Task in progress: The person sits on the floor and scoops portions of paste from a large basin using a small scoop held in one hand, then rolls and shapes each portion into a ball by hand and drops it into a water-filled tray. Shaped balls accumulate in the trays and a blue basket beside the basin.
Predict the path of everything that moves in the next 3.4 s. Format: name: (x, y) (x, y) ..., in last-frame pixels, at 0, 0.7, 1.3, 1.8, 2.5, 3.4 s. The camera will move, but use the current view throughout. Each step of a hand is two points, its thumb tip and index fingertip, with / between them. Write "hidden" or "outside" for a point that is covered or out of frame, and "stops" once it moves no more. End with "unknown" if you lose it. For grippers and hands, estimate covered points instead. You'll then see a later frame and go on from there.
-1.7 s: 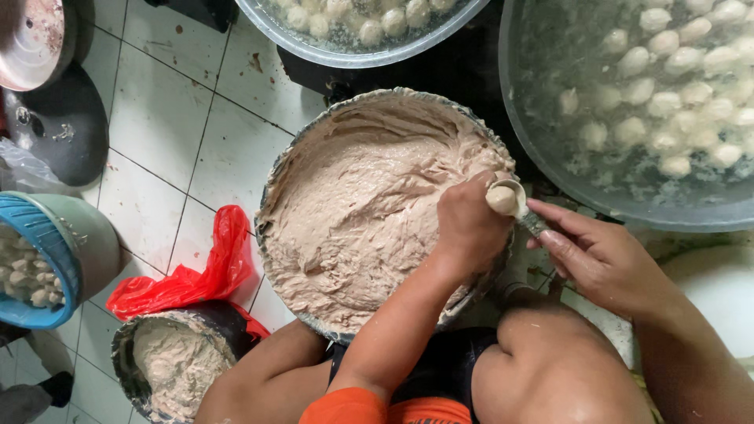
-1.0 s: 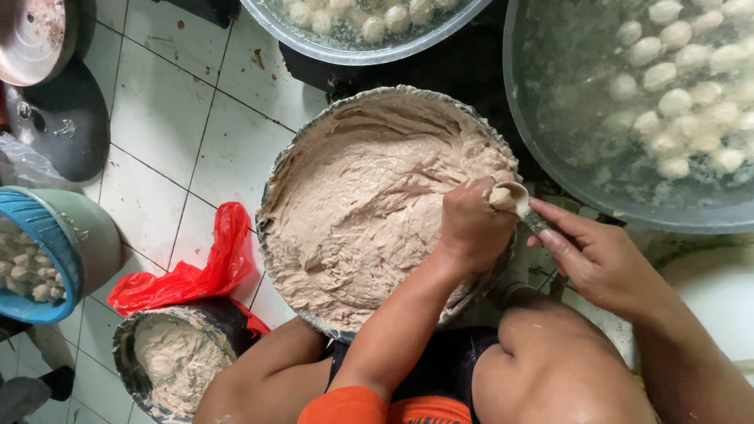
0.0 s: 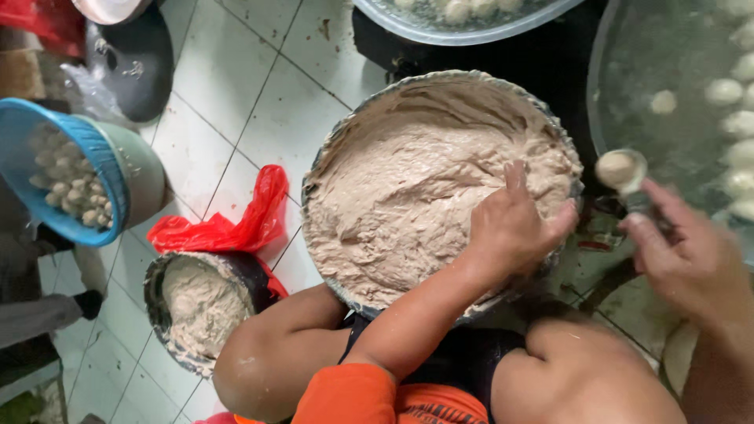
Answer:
small metal scoop: (627, 180) (645, 174) (589, 208) (604, 199) (646, 179) (592, 207)
left hand: (567, 207)/(512, 161) (565, 182)/(548, 187) (578, 199)/(572, 198) (577, 190)/(560, 195) (576, 195)/(568, 191) (548, 178)/(535, 180)
right hand: (631, 223)/(636, 185) (652, 217)/(655, 191) (609, 245)/(598, 212) (634, 238)/(631, 196) (658, 220)/(667, 173) (611, 248)/(607, 202)

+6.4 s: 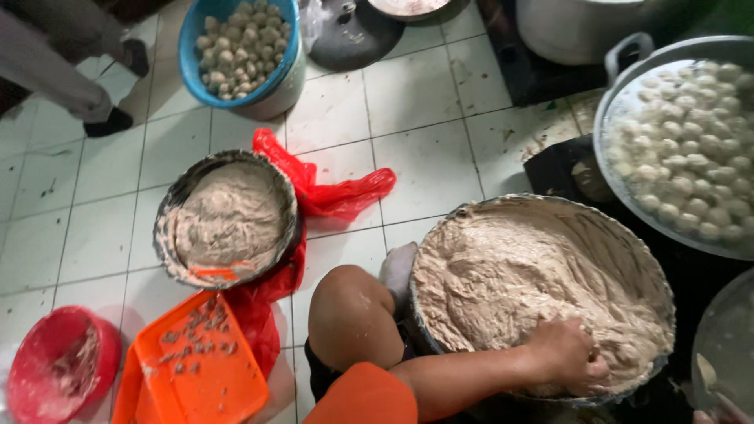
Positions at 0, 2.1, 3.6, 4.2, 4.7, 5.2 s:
small metal scoop: (708, 377) hidden hidden hidden outside outside
left hand: (618, 376)/(596, 361) (588, 284)/(579, 269) (556, 269)/(534, 240) (588, 278)/(576, 225) (577, 296)/(556, 245) (585, 314)/(572, 262)
right hand: (691, 366)/(720, 358) outside/(697, 423) unknown

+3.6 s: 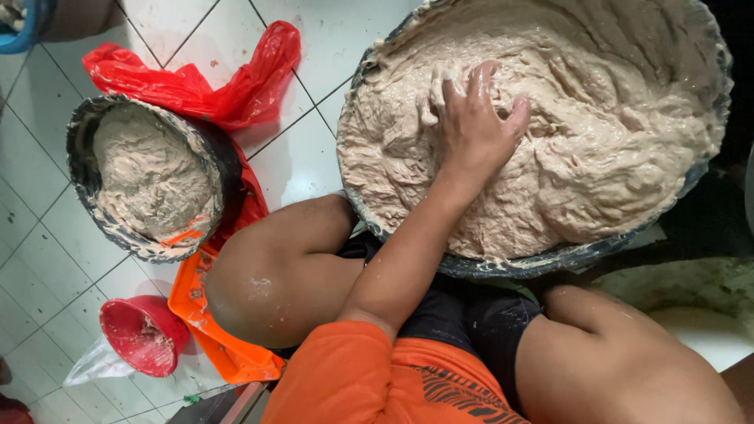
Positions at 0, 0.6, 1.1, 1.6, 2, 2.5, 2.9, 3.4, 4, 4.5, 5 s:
small metal scoop: hidden hidden outside outside (748, 352) outside outside outside outside outside outside
left hand: (526, 102)/(487, 62) (566, 116)/(526, 32) (560, 136)/(516, 64) (576, 156)/(548, 80) (572, 143)/(537, 68) (556, 142)/(526, 74) (564, 140)/(535, 77) (580, 141)/(544, 70) (679, 173)/(653, 99) (693, 162)/(636, 135) (705, 170)/(661, 176)

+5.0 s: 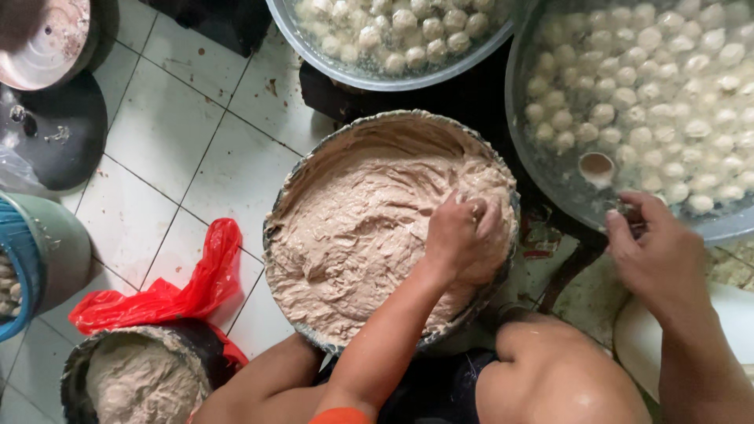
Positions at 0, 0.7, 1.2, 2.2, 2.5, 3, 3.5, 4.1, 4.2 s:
small metal scoop: (602, 179) (539, 203) (519, 222) (568, 181) (518, 222) (577, 178) (532, 210) (504, 228) (500, 229)
left hand: (496, 203)/(484, 216) (514, 207)/(507, 211) (518, 209)/(510, 205) (513, 203)/(507, 208) (515, 209)/(511, 205) (513, 206)/(503, 213) (510, 213)/(507, 208) (500, 223)/(489, 212) (500, 228)/(488, 214)
right hand: (610, 219)/(619, 203) (564, 234)/(556, 207) (550, 249)/(534, 222) (577, 223)/(575, 187) (546, 249)/(533, 223) (585, 217)/(586, 185) (558, 239)/(545, 214) (529, 255)/(516, 228) (527, 256)/(512, 232)

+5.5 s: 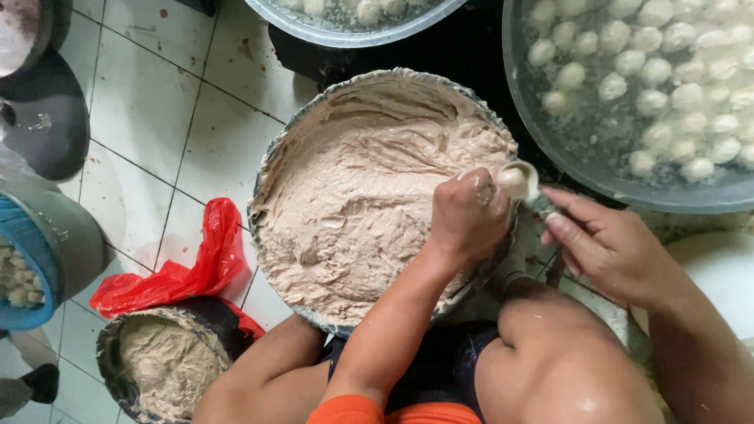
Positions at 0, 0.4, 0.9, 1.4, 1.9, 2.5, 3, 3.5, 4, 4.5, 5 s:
small metal scoop: (525, 188) (522, 190) (585, 116) (624, 111) (521, 183) (537, 175) (574, 148) (571, 157) (515, 198) (588, 151) (537, 184)
left hand: (505, 182)/(492, 190) (505, 188)/(489, 192) (356, 190)/(321, 191) (434, 152)/(402, 154) (505, 184)/(491, 185) (510, 174)/(496, 177) (504, 179)/(484, 178) (506, 186)/(497, 184) (507, 188)/(498, 189) (509, 175)/(494, 187) (515, 184)/(493, 188)
right hand: (554, 219)/(542, 186) (551, 221)/(541, 186) (591, 154)/(599, 119) (614, 158)/(622, 143) (549, 225)/(541, 191) (567, 212)/(560, 173) (593, 194)/(600, 152) (589, 202)/(592, 170) (544, 229)/(533, 198) (602, 194)/(605, 151) (567, 220)/(554, 186)

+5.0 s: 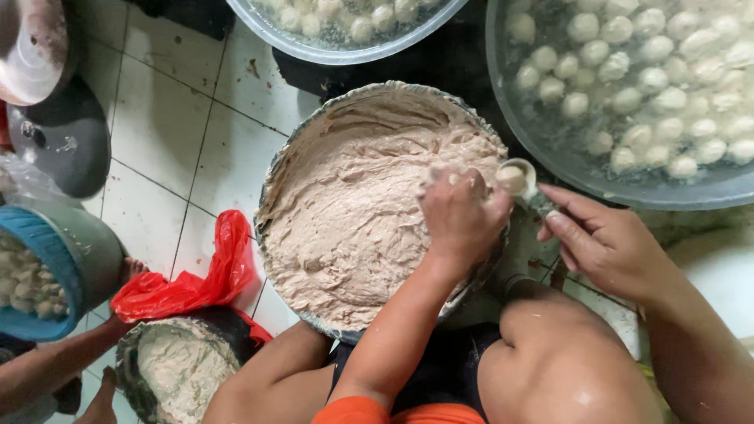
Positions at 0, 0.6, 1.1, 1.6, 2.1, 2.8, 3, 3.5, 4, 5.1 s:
small metal scoop: (525, 186) (509, 203) (566, 161) (559, 145) (530, 179) (556, 162) (511, 198) (572, 147) (528, 182) (584, 123)
left hand: (504, 186)/(483, 191) (506, 189)/(497, 190) (506, 174)/(487, 193) (494, 173)/(464, 170) (495, 183)/(481, 189) (500, 184)/(495, 184) (507, 181)/(498, 182) (500, 179)/(485, 193) (503, 184)/(488, 194) (484, 147)/(472, 157)
right hand: (555, 219)/(543, 187) (542, 229)/(527, 202) (580, 198)/(579, 161) (571, 186)/(572, 154) (567, 205)/(556, 185) (571, 198)/(569, 162) (545, 227)/(531, 197) (581, 188)/(577, 153) (559, 209)/(544, 180) (594, 168)/(601, 140)

